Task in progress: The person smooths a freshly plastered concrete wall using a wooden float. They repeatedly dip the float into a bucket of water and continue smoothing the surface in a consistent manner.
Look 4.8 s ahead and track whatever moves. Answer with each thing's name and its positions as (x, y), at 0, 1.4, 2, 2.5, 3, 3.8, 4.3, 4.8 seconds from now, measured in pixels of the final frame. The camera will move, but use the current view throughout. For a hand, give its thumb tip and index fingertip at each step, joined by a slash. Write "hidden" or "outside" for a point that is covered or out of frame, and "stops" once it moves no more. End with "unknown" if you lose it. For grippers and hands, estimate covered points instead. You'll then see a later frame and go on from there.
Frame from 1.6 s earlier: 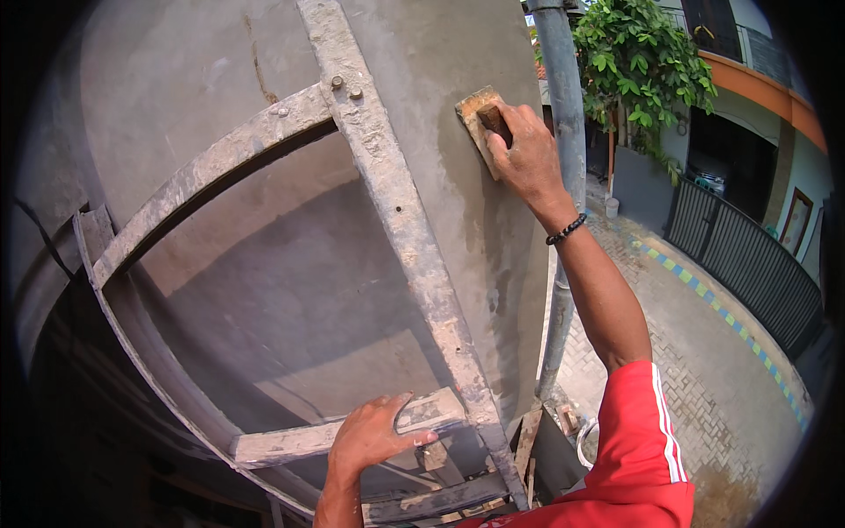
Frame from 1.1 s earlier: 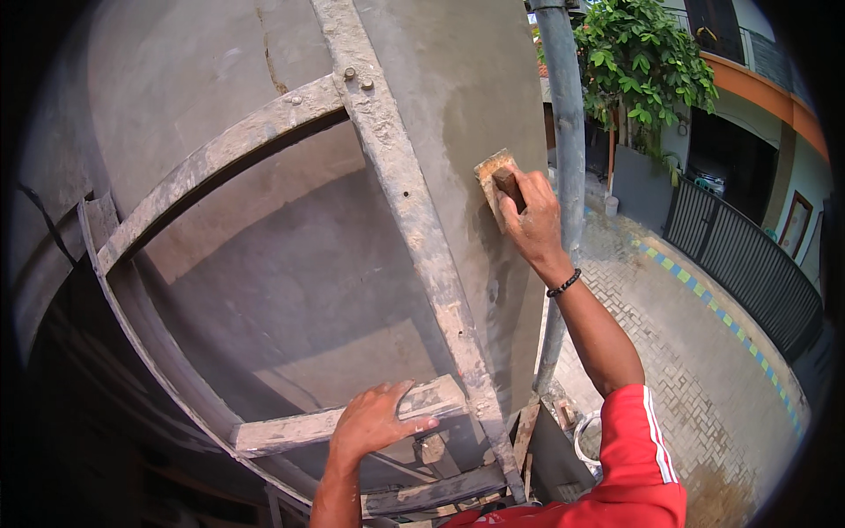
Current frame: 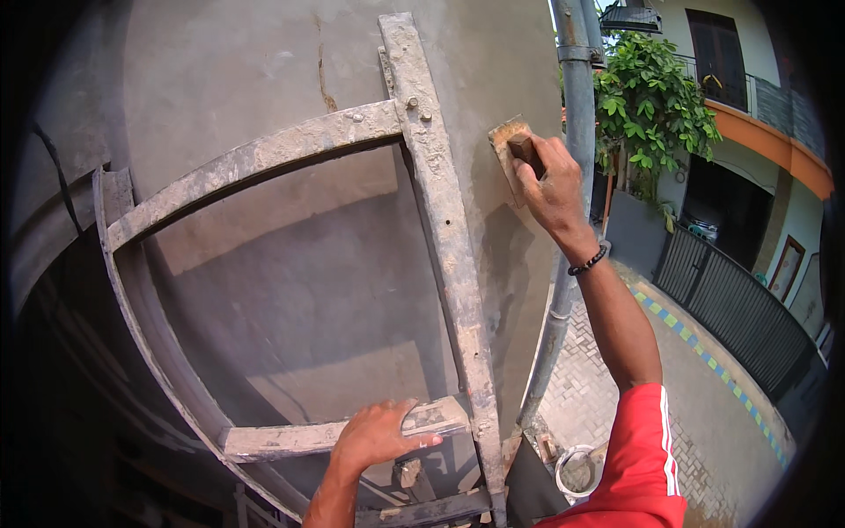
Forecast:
wooden plastering float: (518, 156) (540, 232) (478, 254) (472, 277) (490, 268) (481, 281) (456, 268) (486, 232)
left hand: (440, 443)/(410, 405) (434, 445)/(405, 403) (419, 447)/(395, 402) stops
right hand: (526, 157)/(528, 131) (541, 252)/(540, 223) (482, 280)/(485, 250) (477, 292)/(477, 267) (489, 292)/(491, 266) (484, 295)/(484, 269) (468, 282)/(473, 249) (481, 259)/(488, 228)

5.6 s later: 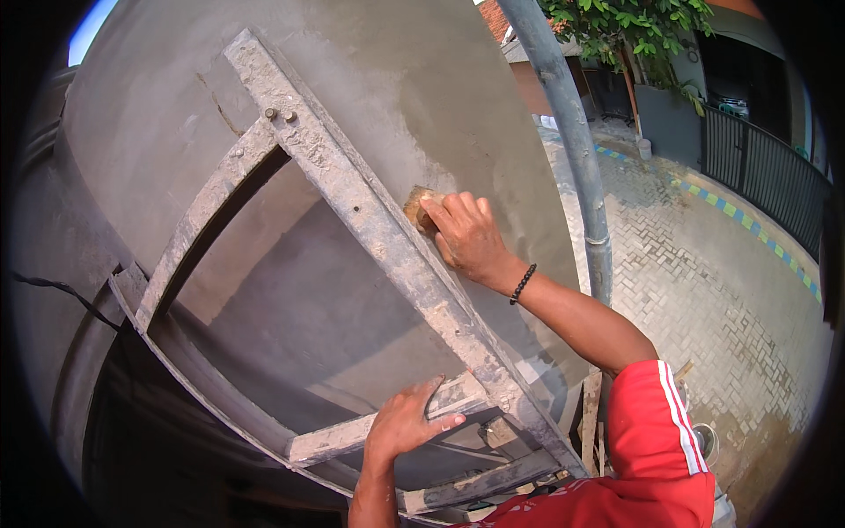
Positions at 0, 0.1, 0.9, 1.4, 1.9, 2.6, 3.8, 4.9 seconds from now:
wooden plastering float: (425, 211) (441, 226) (471, 184) (475, 156) (478, 126) (488, 140) (478, 252) (634, 489)
left hand: (463, 419)/(436, 379) (464, 420)/(436, 379) (476, 414)/(447, 378) (473, 415)/(443, 379) (477, 422)/(449, 385) (466, 428)/(439, 384) (447, 427)/(417, 384) (381, 400)/(363, 388)
right hand: (448, 223)/(431, 193) (459, 231)/(442, 204) (480, 211)/(461, 178) (423, 182)/(399, 154) (491, 140)/(473, 103) (504, 163)/(494, 125) (491, 262)/(495, 234) (621, 494)/(625, 495)

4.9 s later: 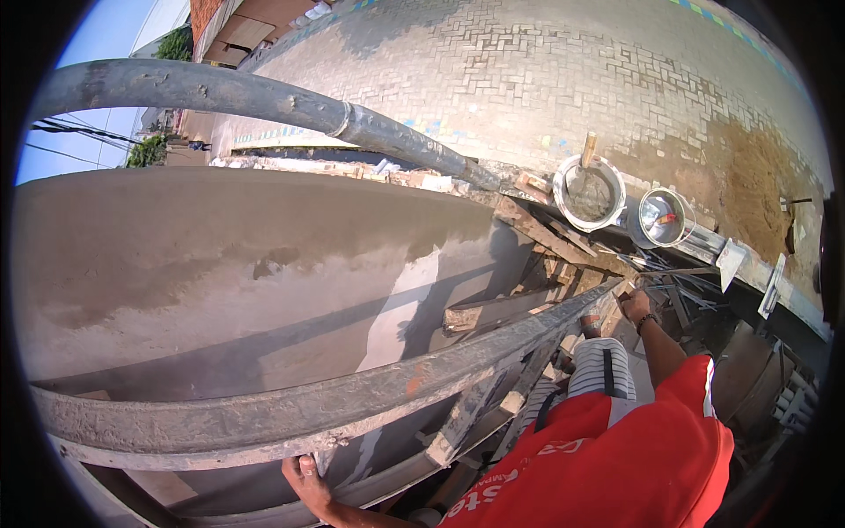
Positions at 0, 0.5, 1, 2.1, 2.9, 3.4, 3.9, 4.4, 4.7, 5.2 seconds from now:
wooden plastering float: (626, 289) (665, 259) hidden (598, 209) (591, 202) (569, 213) (248, 251) (153, 287) (105, 247) (97, 280)
left hand: (299, 457)/(294, 442) (274, 462)/(271, 458) (261, 521)/(245, 506) (290, 468)/(285, 469) (301, 466)/(300, 469) (323, 471)/(318, 471) (324, 433)/(311, 418) (326, 432)/(311, 413) stops
right hand: (617, 302)/(622, 298) (665, 253)/(667, 248) (683, 226)/(684, 223) (607, 206)/(604, 201) (600, 198)/(596, 195) (572, 203)/(554, 195) (259, 262)/(223, 225) (175, 272)/(129, 270) (124, 242)/(89, 234) (118, 277)/(84, 267)

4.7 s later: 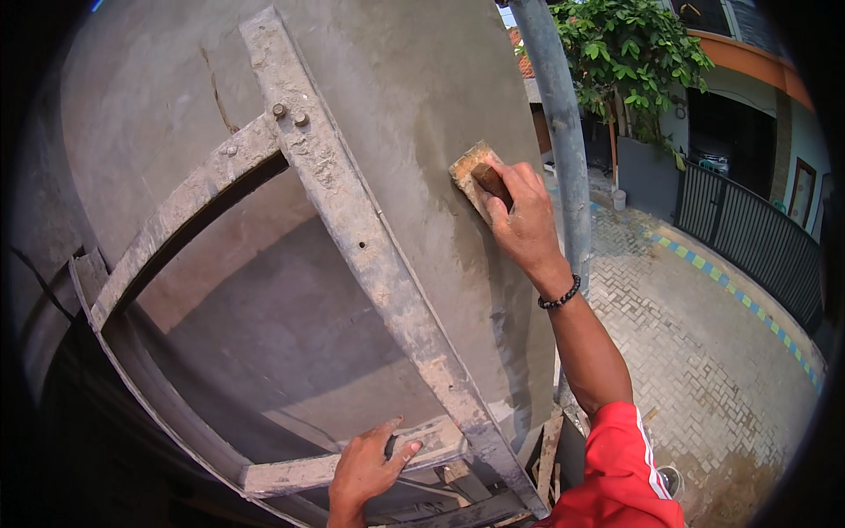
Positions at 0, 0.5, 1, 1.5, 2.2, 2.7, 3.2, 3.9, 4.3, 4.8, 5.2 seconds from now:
wooden plastering float: (483, 182) (445, 177) (456, 181) (473, 157) (457, 171) (473, 170) (455, 97) (479, 150) (505, 280) (468, 135) (505, 250)
right hand: (497, 203)/(490, 163) (459, 202)/(458, 160) (482, 202)/(464, 169) (472, 167)/(479, 135) (481, 184)/(463, 165) (473, 186)/(476, 154) (480, 111)/(460, 86) (487, 166)/(473, 121) (510, 281)/(498, 250) (475, 133)/(465, 105) (511, 248)/(499, 217)

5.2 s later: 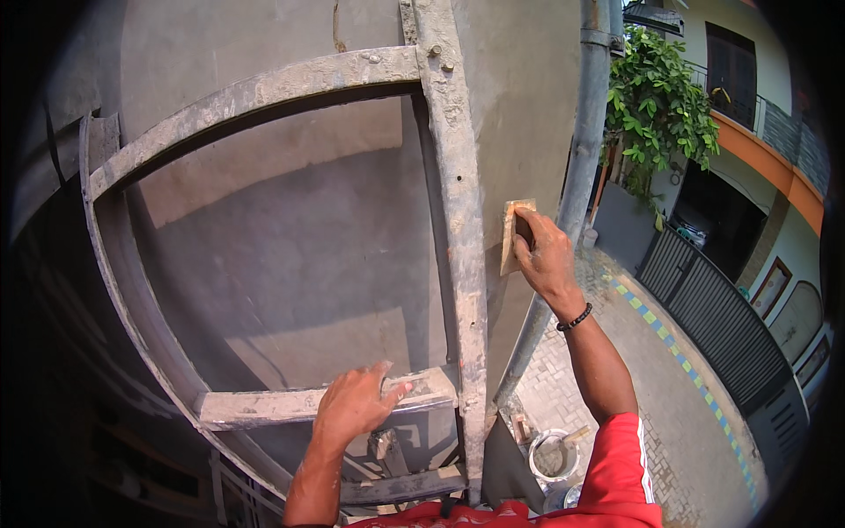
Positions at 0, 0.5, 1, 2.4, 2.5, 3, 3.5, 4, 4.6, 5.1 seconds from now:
wooden plastering float: (518, 235) (503, 235) (522, 235) (535, 204) (534, 189) (536, 183) (523, 192) (513, 257) (517, 233) (521, 212)
right hand: (522, 235)/(521, 207) (505, 245)/(497, 222) (530, 239)/(521, 212) (536, 209)/(538, 178) (540, 190)/(542, 158) (537, 186)/(542, 153) (527, 196)/(527, 162) (509, 262)/(501, 231) (496, 203)/(486, 175) (522, 218)/(520, 190)

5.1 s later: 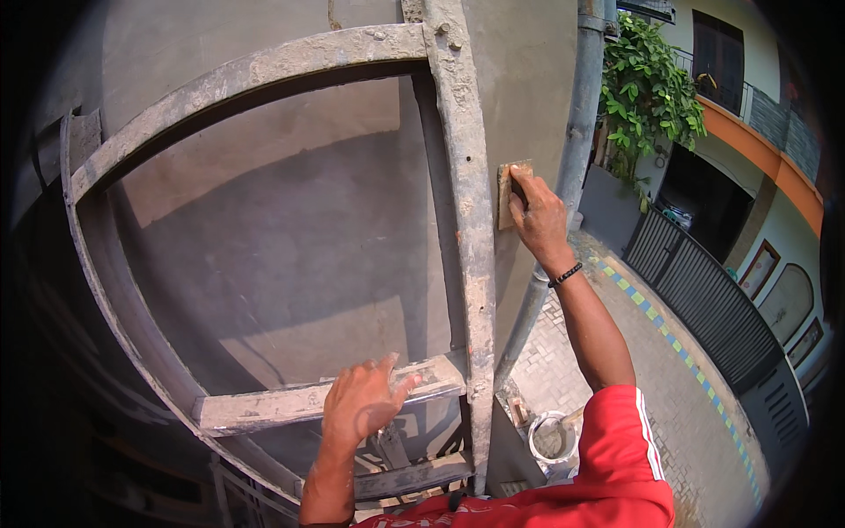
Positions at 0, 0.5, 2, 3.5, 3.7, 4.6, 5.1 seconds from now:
wooden plastering float: (514, 193) (507, 210) (521, 172) (548, 56) (507, 167) (551, 151) (519, 262)
right hand: (515, 199)/(513, 171) (510, 214)/(516, 184) (521, 172)/(525, 143) (553, 49)/(552, 27) (506, 178)/(503, 147) (557, 152)/(555, 122) (522, 265)/(518, 242)

